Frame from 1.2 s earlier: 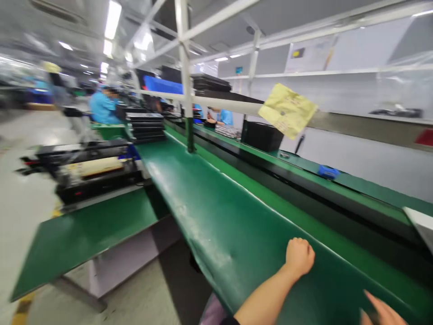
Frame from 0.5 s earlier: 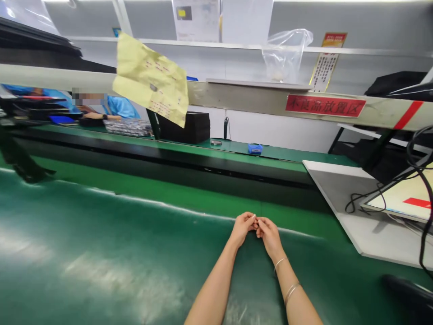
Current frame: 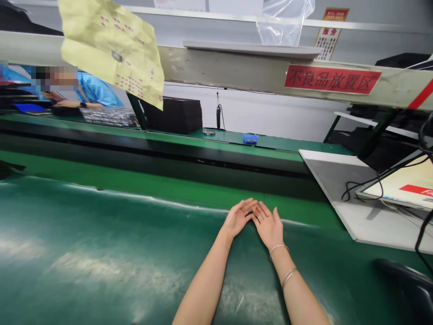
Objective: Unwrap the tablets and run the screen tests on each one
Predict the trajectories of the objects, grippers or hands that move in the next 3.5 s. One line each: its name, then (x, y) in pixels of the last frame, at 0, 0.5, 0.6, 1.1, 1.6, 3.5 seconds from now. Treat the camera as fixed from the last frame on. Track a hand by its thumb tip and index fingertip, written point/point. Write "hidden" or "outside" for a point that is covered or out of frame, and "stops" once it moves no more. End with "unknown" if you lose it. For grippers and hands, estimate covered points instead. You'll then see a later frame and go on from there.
left hand: (244, 200)/(252, 201) (227, 196)/(250, 197) (230, 195)/(252, 197) (269, 217)/(268, 202) (265, 209)/(259, 196) (216, 288)/(192, 266)
right hand: (273, 206)/(259, 204) (281, 206)/(261, 199) (281, 206)/(261, 199) (280, 203)/(258, 196) (284, 209)/(254, 206) (251, 217)/(246, 214)

